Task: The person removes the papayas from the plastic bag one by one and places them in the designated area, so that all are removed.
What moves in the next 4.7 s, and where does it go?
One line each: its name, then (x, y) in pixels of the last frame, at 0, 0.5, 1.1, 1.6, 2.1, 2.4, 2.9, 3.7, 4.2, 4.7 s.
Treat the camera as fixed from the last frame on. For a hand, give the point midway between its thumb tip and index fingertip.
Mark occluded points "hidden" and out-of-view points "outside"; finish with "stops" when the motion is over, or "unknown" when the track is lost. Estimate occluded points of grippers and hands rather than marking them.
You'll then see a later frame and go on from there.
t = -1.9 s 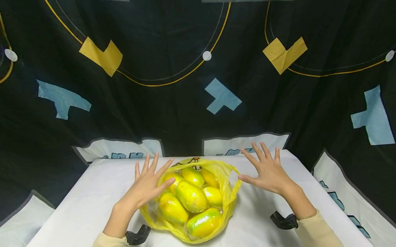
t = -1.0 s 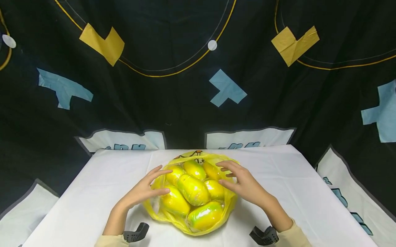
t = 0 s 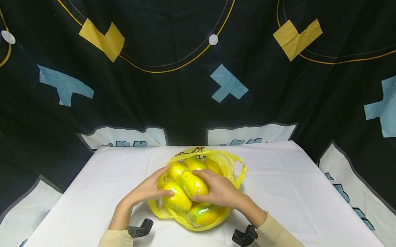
yellow plastic-wrapped papaya: (194, 185) (196, 182) (210, 175) (227, 164) (246, 160) (255, 157) (253, 159) stops
right hand: (187, 184) (191, 179) (205, 172) (222, 163) (241, 158) (249, 155) stops

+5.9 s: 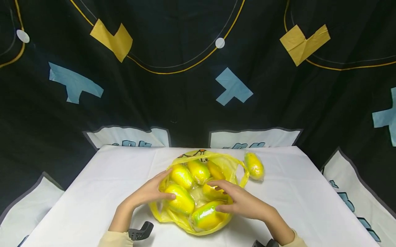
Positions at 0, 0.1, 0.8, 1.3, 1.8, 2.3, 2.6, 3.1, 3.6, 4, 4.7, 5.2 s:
yellow-green plastic-wrapped papaya: (209, 216) (209, 216) (208, 216) (208, 216) (208, 211) (214, 197) (218, 185) (235, 174) (254, 169) (264, 165) (272, 163) (274, 164)
right hand: (207, 195) (206, 198) (203, 214) (204, 212) (203, 208) (210, 194) (216, 182) (231, 172) (250, 166) (260, 162) (269, 159) (270, 160)

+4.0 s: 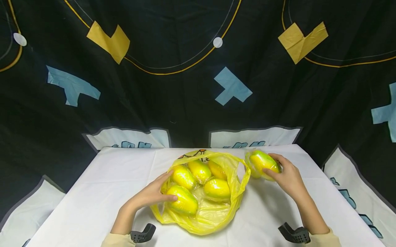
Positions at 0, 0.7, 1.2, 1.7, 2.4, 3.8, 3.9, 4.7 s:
yellow-green plastic-wrapped papaya: (265, 164) (273, 162) (274, 163) (273, 165) stops
right hand: (261, 161) (269, 158) (270, 159) (269, 161) (267, 161) (236, 158) (230, 160) (193, 184)

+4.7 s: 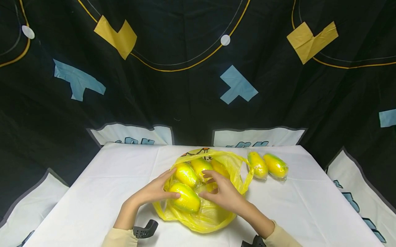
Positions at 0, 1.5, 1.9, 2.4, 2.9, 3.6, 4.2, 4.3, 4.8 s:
yellow plastic-wrapped papaya: (184, 198) (184, 197) (184, 197) (187, 199) (195, 196) (217, 183) (237, 178) (242, 176) (254, 175)
right hand: (196, 182) (179, 195) (180, 194) (183, 197) (191, 192) (213, 181) (233, 175) (236, 173) (250, 171)

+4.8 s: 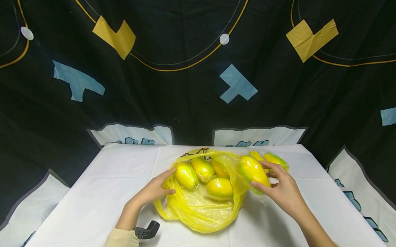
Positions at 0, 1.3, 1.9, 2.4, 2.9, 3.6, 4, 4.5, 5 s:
yellow plastic-wrapped papaya: (254, 174) (269, 180) (267, 187) (265, 191) (264, 192) stops
right hand: (250, 170) (265, 177) (263, 182) (260, 185) (259, 189) (259, 190) (258, 190) (257, 182) (239, 175)

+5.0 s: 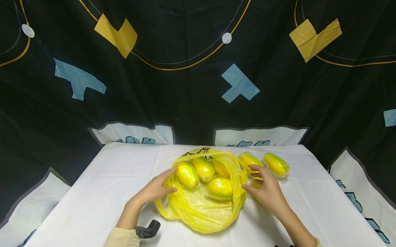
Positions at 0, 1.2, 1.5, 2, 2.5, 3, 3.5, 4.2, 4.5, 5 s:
yellow plastic-wrapped papaya: (187, 176) (187, 176) (187, 176) (187, 176) (186, 175) (184, 175) (185, 176) (187, 179) (191, 180) (200, 185)
right hand: (240, 176) (196, 173) (190, 173) (186, 171) (183, 172) (181, 173) (183, 174) (186, 177) (189, 179) (200, 183)

